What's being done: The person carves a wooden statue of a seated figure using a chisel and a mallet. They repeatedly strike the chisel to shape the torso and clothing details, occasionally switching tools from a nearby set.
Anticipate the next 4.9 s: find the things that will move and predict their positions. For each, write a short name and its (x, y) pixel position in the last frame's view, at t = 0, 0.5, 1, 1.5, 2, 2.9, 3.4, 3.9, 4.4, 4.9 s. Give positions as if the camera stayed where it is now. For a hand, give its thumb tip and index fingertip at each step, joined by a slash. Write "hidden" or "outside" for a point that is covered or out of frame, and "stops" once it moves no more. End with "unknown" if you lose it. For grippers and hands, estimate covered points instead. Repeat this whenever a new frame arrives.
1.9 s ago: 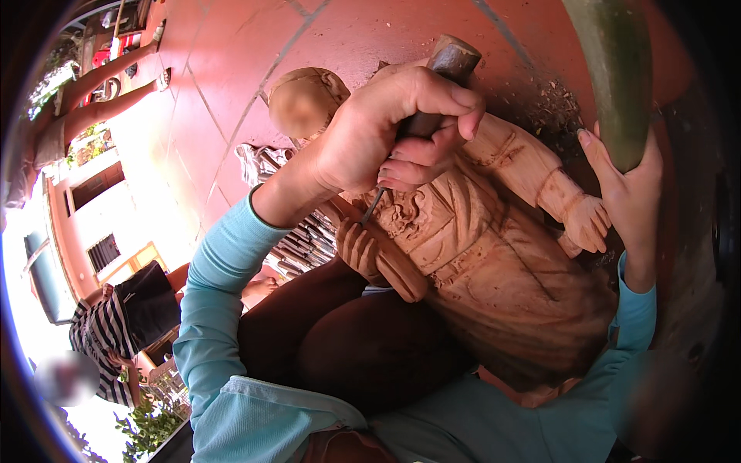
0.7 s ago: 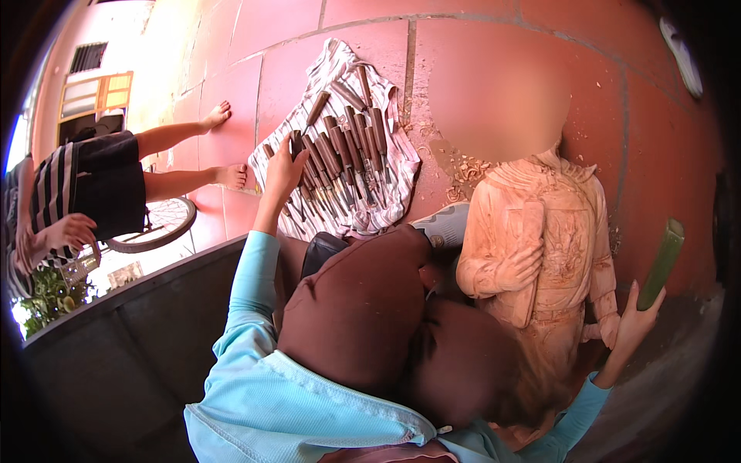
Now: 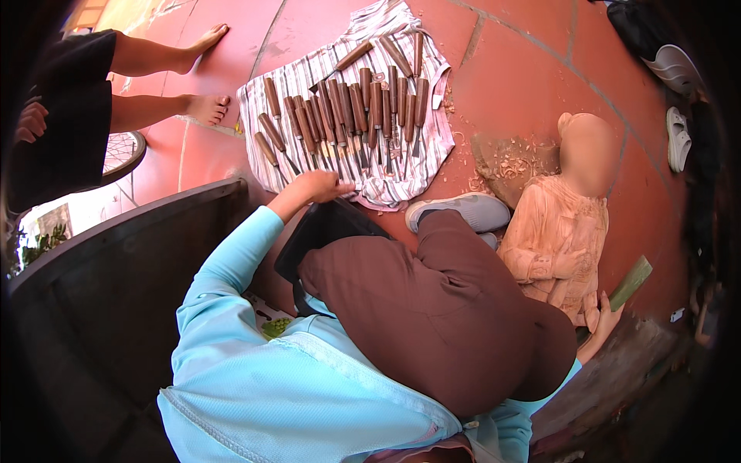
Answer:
green mallet stick: (628, 286) (615, 295) (625, 280) (630, 278) (630, 279) (630, 278) (630, 277) (629, 278) (618, 267) (617, 262)
dark-handled chisel with long flat blade: hidden hidden hidden hidden hidden hidden hidden (346, 126) (324, 96) (443, 13)
left hand: (349, 191)/(336, 176) (331, 241)/(333, 215) (324, 168)/(317, 175) (322, 168)/(313, 170) (333, 149)/(321, 147) (368, 148)/(359, 151) (357, 136)/(350, 137) (362, 138)/(351, 137) (350, 110)/(342, 102) outside
right hand: (607, 293)/(617, 289) (599, 299)/(601, 292) (603, 296)/(605, 289) (607, 291)/(610, 285) (607, 289)/(610, 284) (607, 291)/(609, 286) (605, 292)/(607, 289) (605, 293)/(607, 288) (599, 280)/(614, 272) (598, 272)/(615, 270)

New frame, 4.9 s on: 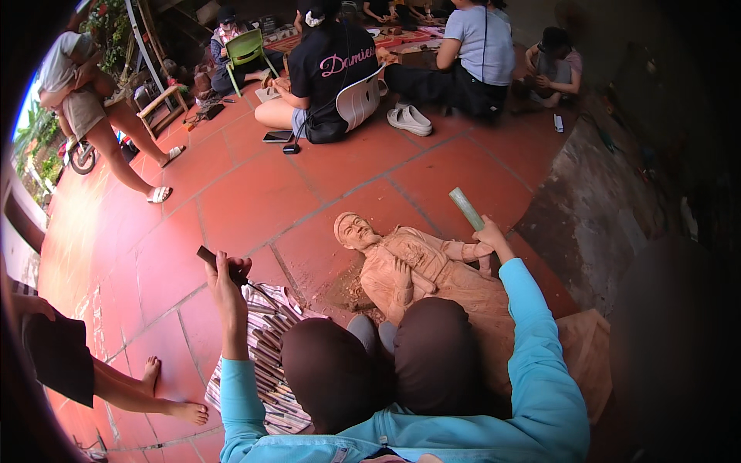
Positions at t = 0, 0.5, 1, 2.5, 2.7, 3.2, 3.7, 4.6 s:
dark-handled chisel with long flat blade: (239, 278) (380, 180) (383, 206) (377, 228) (373, 231) (367, 235) (361, 235) (381, 214)
left hand: (221, 251)/(224, 251) (391, 139)/(395, 152) (374, 166)/(384, 171) (376, 188)/(386, 190) (370, 192)/(380, 196) (361, 196)/(372, 199) (347, 197)/(363, 198) (375, 173)/(391, 177)
right hand: (474, 236)/(480, 218) (470, 246)/(475, 231) stops

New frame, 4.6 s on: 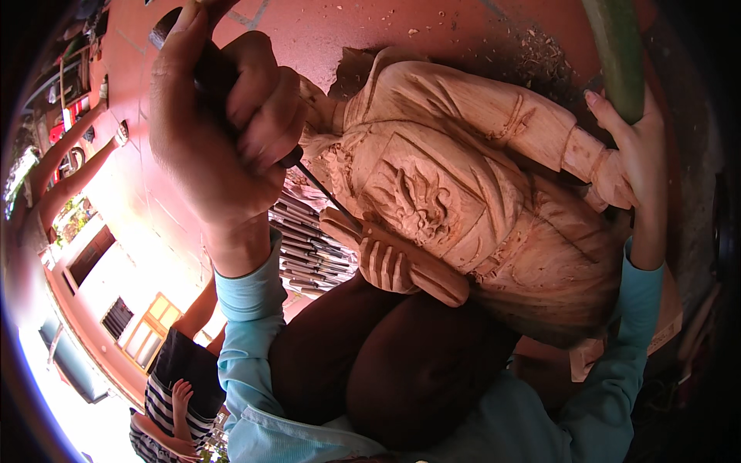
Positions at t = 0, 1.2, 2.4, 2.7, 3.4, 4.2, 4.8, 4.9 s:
green mallet stick: (617, 56) (615, 59) (617, 73) (607, 101) (670, 264) (588, 354) stops
dark-handled chisel with long flat blade: (278, 147) (260, 150) (228, 316) (319, 262) (294, 216) (513, 313) (487, 305) (486, 304)
left hand: (173, 39)/outside (166, 73)/(207, 46) (287, 353)/(264, 276) (351, 269)/(373, 243) (350, 221)/(350, 210) (542, 374)/(559, 352) (536, 363)/(564, 328) (536, 362)/(562, 328)
right hand: (593, 91)/(599, 69) (590, 86)/(598, 61) (601, 64)/(603, 26) (587, 110)/(607, 95) (630, 308)/(676, 282) (542, 361)/(558, 344) (542, 364)/(569, 349) (541, 363)/(569, 349)

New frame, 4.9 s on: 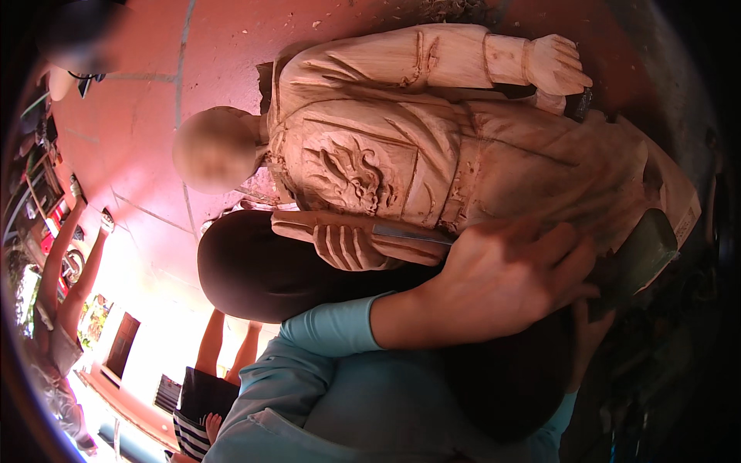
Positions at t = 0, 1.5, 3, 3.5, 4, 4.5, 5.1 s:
green mallet stick: (632, 264) (642, 277) (614, 247) (606, 239) (603, 231) (601, 231) (614, 227)
dark-handled chisel with long flat blade: (480, 244) (473, 241) (458, 211) (454, 211) stops
left hand: (568, 294)/(584, 239) (564, 289)/(576, 229) (559, 231)/(553, 184) (561, 222)/(551, 168) (553, 214)/(545, 166) (549, 218)/(545, 170) (555, 208)/(549, 157)
right hand: (578, 293)/(603, 267) (582, 291)/(605, 265) (569, 272)/(580, 269) (572, 272)/(585, 258) (571, 272)/(587, 248) stops

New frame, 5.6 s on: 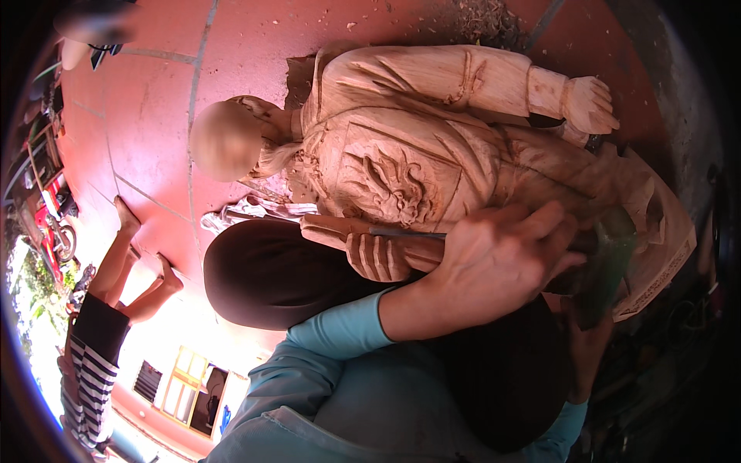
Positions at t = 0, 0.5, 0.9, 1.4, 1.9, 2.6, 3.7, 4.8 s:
green mallet stick: (603, 269) (607, 264) (615, 268) (608, 267) (601, 268) (607, 264) (597, 273) (619, 279)
dark-handled chisel with long flat blade: (475, 238) (481, 243) (475, 240) (469, 240) (468, 241) (446, 239) (465, 243) (472, 246)
left hand: (563, 265)/(564, 225) (566, 276)/(580, 231) (562, 264)/(569, 218) (560, 263)/(564, 221) (557, 266)/(559, 226) (541, 256)/(546, 220) (553, 272)/(558, 229) (566, 277)/(579, 226)

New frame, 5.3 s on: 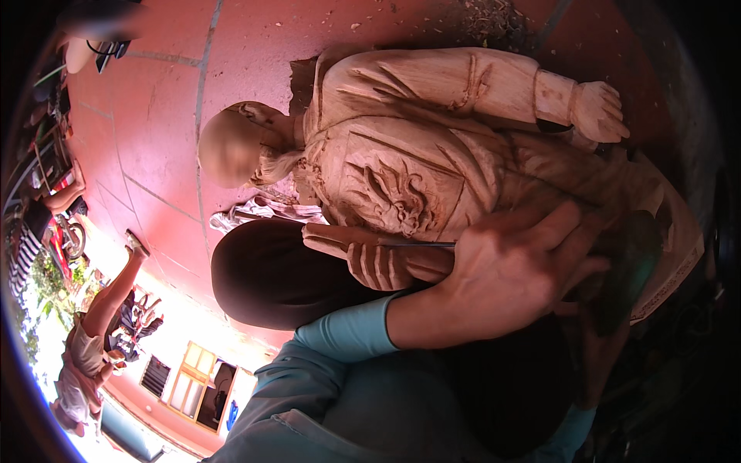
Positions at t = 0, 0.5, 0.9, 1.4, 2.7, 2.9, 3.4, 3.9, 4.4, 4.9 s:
green mallet stick: (625, 273) (611, 279) (607, 278) (626, 243) (633, 268) stops
dark-handled chisel with long flat blade: (484, 247) (476, 251) (463, 248) (173, 253) (286, 160) (285, 160) (277, 155) (275, 151) (284, 153) (303, 150)
left hand: (582, 270)/(594, 216) (565, 279)/(577, 236) (546, 278)/(561, 239) (174, 229)/(203, 179) (240, 69)/(231, 118) (240, 68)/(230, 116) (216, 66)/(248, 40) (216, 62)/(255, 32) (233, 65)/(274, 31) (256, 59)/(294, 34)
right hand: (584, 306)/(600, 290) (577, 309)/(589, 297) (570, 311)/(581, 297) (579, 275)/(613, 254) (580, 286)/(601, 272) (580, 285)/(601, 271) (579, 284)/(602, 271) (581, 286)/(602, 268) (582, 286)/(600, 265) (584, 284)/(605, 261)

